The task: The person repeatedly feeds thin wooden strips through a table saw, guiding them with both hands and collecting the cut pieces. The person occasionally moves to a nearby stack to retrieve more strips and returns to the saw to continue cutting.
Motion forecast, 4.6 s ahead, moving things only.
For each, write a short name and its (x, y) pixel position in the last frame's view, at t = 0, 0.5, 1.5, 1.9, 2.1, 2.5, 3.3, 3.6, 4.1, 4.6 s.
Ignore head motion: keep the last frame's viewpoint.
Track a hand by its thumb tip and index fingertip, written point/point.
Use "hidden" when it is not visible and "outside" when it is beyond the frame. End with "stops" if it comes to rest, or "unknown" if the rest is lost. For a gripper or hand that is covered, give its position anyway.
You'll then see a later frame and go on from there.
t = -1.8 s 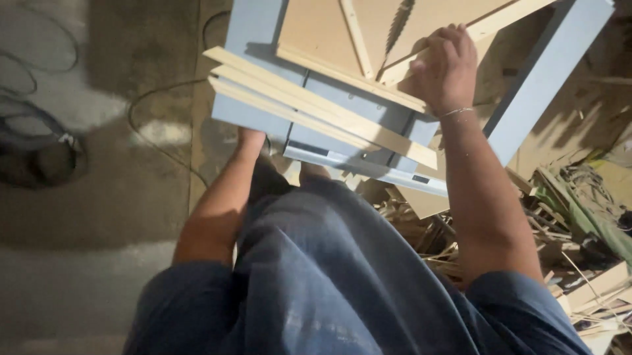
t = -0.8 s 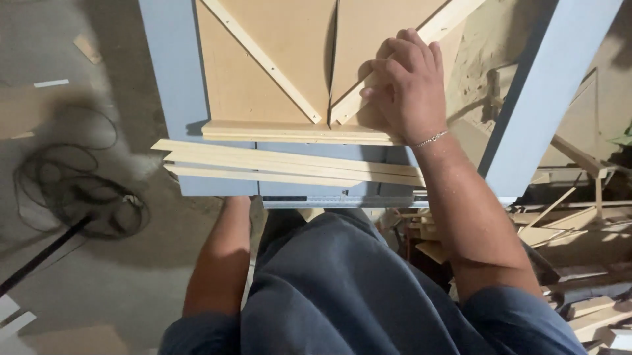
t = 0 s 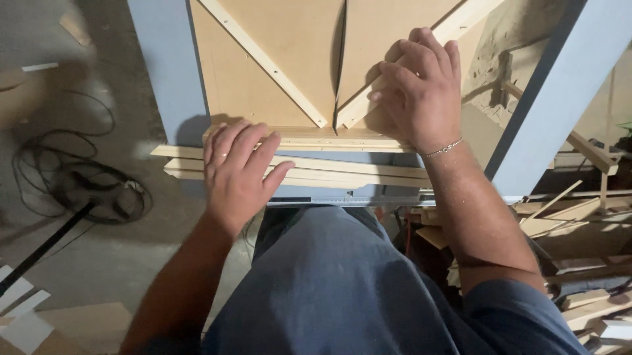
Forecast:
wooden miter sled: (326, 64) (326, 69) (326, 61) (327, 60) (327, 59) (327, 59) (326, 56) (326, 55) (326, 50) (328, 44)
short mitered wooden strip: (410, 67) (410, 65) (409, 54) (409, 55) (410, 54) (410, 54) (410, 50) (409, 48) (410, 41) (412, 34)
left hand: (295, 155)/(276, 138) (288, 147)/(279, 130) (300, 134)/(278, 118) (300, 135)/(278, 115) (300, 135)/(278, 115) (299, 134)/(279, 115) (299, 131)/(278, 110) (300, 128)/(277, 108) (300, 121)/(279, 101) (300, 116)/(278, 93)
right hand: (380, 85)/(384, 71) (377, 84)/(381, 73) (384, 67)/(387, 56) (383, 68)/(387, 53) (380, 68)/(387, 54) (380, 66)/(387, 53) (383, 62)/(389, 50) (386, 57)/(391, 52) (388, 52)/(390, 38) (392, 42)/(392, 27)

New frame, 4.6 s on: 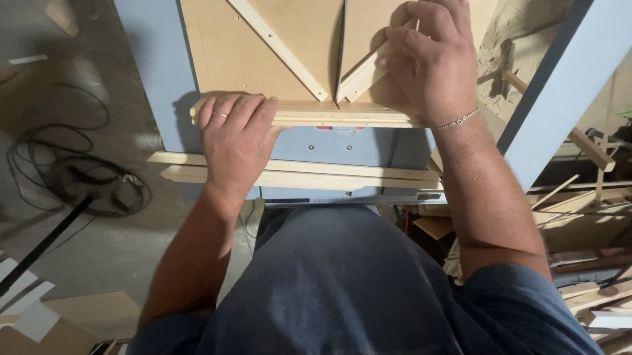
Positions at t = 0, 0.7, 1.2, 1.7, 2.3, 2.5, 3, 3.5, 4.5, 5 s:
wooden miter sled: (324, 45) (328, 50) (337, 109) stops
short mitered wooden strip: (411, 40) (423, 59) (434, 100) (361, 250) (344, 225) (325, 241) (338, 232) (380, 312) (326, 213) (287, 204)
short mitered wooden strip: (267, 181) (267, 181) (267, 181) (267, 181) (267, 181) (263, 180) (265, 168) (264, 211) (273, 213) (270, 203)
left hand: (296, 124)/(273, 103) (292, 150)/(269, 138) (282, 242)/(279, 242) (255, 180)/(256, 182) (170, 170)/(166, 164) (169, 156)/(166, 153) (173, 150)/(173, 148) (144, 216)/(157, 205) (260, 222)/(253, 209) (221, 205)/(217, 196)
right hand: (390, 48)/(390, 34) (391, 76)/(379, 69) (389, 111)/(395, 122) (329, 246)/(323, 237) (306, 222)/(303, 211) (287, 245)/(282, 235) (298, 228)/(295, 216) (382, 315)/(390, 311) (371, 204)/(369, 196) (385, 201)/(387, 199)

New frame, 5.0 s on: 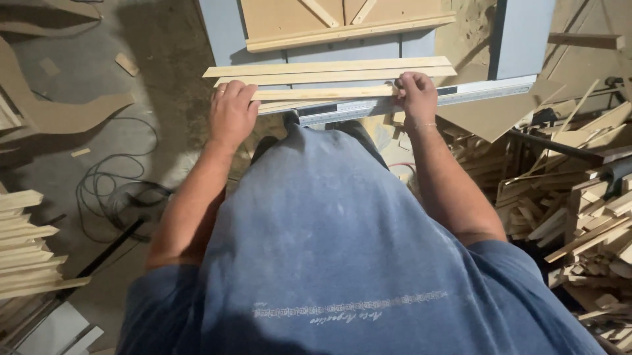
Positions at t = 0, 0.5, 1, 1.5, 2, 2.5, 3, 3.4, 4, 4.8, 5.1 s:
short mitered wooden strip: (316, 94) (315, 80) (311, 91) (306, 87) (311, 88) (312, 86) (313, 87) (323, 86) (323, 86) (304, 90) (297, 85)
short mitered wooden strip: (301, 105) (312, 99) (313, 99) (306, 96) (310, 96) (314, 93) (313, 95) (319, 95) (320, 93) (307, 95) (301, 91)
left hand: (259, 104)/(255, 89) (269, 107)/(267, 93) (280, 96)/(287, 93) (288, 94)/(287, 94) (292, 96)/(290, 96) (284, 93)/(289, 88) (290, 96)/(291, 95) (293, 94)/(297, 87) (295, 92)/(297, 87) (287, 97)/(292, 94) (286, 98)/(288, 95)
right hand: (403, 74)/(405, 77) (386, 83)/(386, 80) (384, 86)/(387, 85) (401, 95)/(395, 88) (398, 97)/(394, 86) (400, 95)/(393, 82) (396, 100)/(387, 96) (385, 103)/(389, 87) (393, 98)/(398, 85) (357, 90)/(355, 83) (355, 90)/(350, 80)

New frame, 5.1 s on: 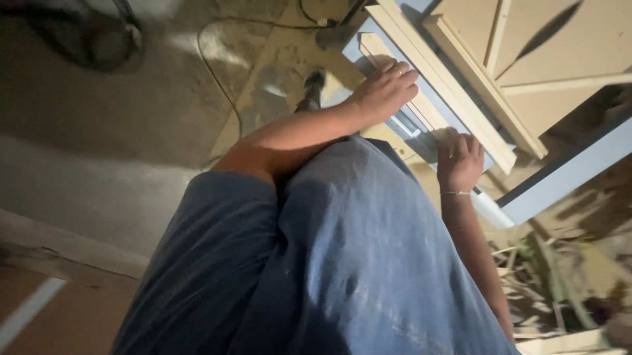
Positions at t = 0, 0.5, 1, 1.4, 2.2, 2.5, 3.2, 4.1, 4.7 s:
short mitered wooden strip: (413, 91) (409, 89) (409, 88) (425, 102) (433, 112) (432, 113) (417, 98) (412, 100) (412, 100)
short mitered wooden strip: (405, 97) (401, 95) (402, 92) (420, 110) (429, 119) (428, 120) (414, 104) (408, 106) (408, 106)
long mitered wooden strip: (438, 89) (438, 89) (438, 89) (438, 89) (438, 89) (438, 89) (436, 97) (468, 131) (435, 115)
left hand: (395, 92)/(403, 93) (398, 88)/(399, 91) (446, 129)/(447, 127) (439, 130)/(443, 123) (443, 133)/(448, 127) (444, 136)/(447, 129) (421, 99)/(430, 90) (372, 37)/(377, 28) (347, 27)/(359, 19)
right hand: (444, 140)/(450, 130) (441, 139)/(448, 131) (452, 136)/(457, 135) (432, 158)/(451, 153) (450, 160)/(462, 149) (440, 163)/(452, 150) (482, 166)/(505, 170) (550, 203)/(542, 198) (503, 186)/(504, 188)

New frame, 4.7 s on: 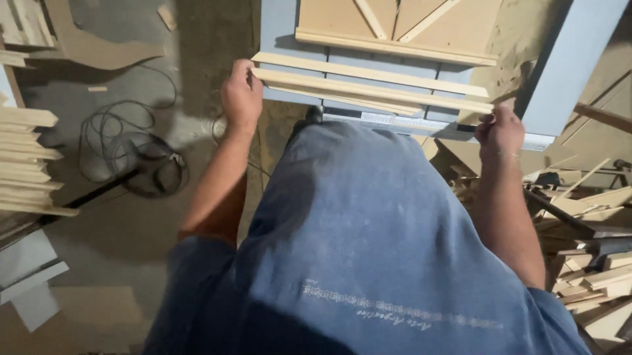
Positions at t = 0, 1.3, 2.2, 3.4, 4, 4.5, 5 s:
long mitered wooden strip: (373, 92) (372, 77) (376, 78) (377, 71) (377, 64) (379, 61) (369, 69)
long mitered wooden strip: (371, 74) (374, 69) (378, 70) (378, 61) (378, 56) (380, 53) (371, 59)
left hand: (250, 78)/(253, 68) (325, 74)/(329, 72) (329, 77)/(327, 75) (318, 65)/(318, 56) (272, 51)/(259, 42) (272, 52)/(256, 43) (265, 58)/(257, 48)
right hand: (497, 111)/(497, 113) (483, 99)/(491, 91) (484, 98)/(492, 91) (490, 86)/(494, 91) (493, 84)/(498, 88) (496, 77)/(501, 77) (490, 85)/(497, 87)

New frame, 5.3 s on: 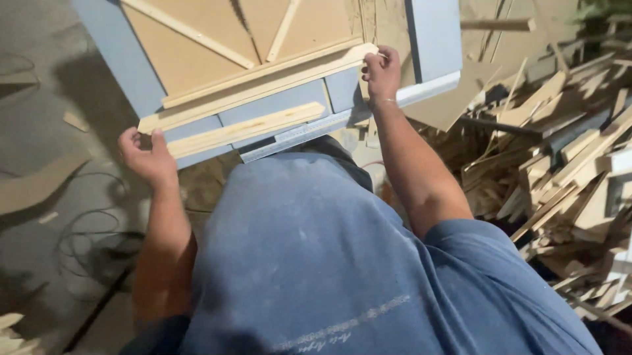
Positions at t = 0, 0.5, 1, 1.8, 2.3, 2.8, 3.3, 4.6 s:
long mitered wooden strip: (260, 93) (267, 90) (263, 91) (258, 106) (248, 112) (249, 111) (246, 116) (260, 118)
long mitered wooden strip: (257, 84) (267, 80) (263, 80) (255, 89) (249, 92) (253, 85) (247, 85) (253, 106)
left hand: (153, 131)/(135, 128) (147, 134)/(130, 136) (138, 128)/(129, 129) (252, 143)/(241, 119) (262, 138)/(247, 124) (238, 99)/(236, 105) (239, 97)/(237, 101) (223, 116)/(223, 115)
right hand: (369, 57)/(375, 50) (366, 56)/(374, 56) (364, 55)/(363, 46) (325, 89)/(309, 69) (318, 89)/(316, 74) (324, 73)/(325, 69) (324, 70)/(324, 67) (363, 74)/(371, 73)

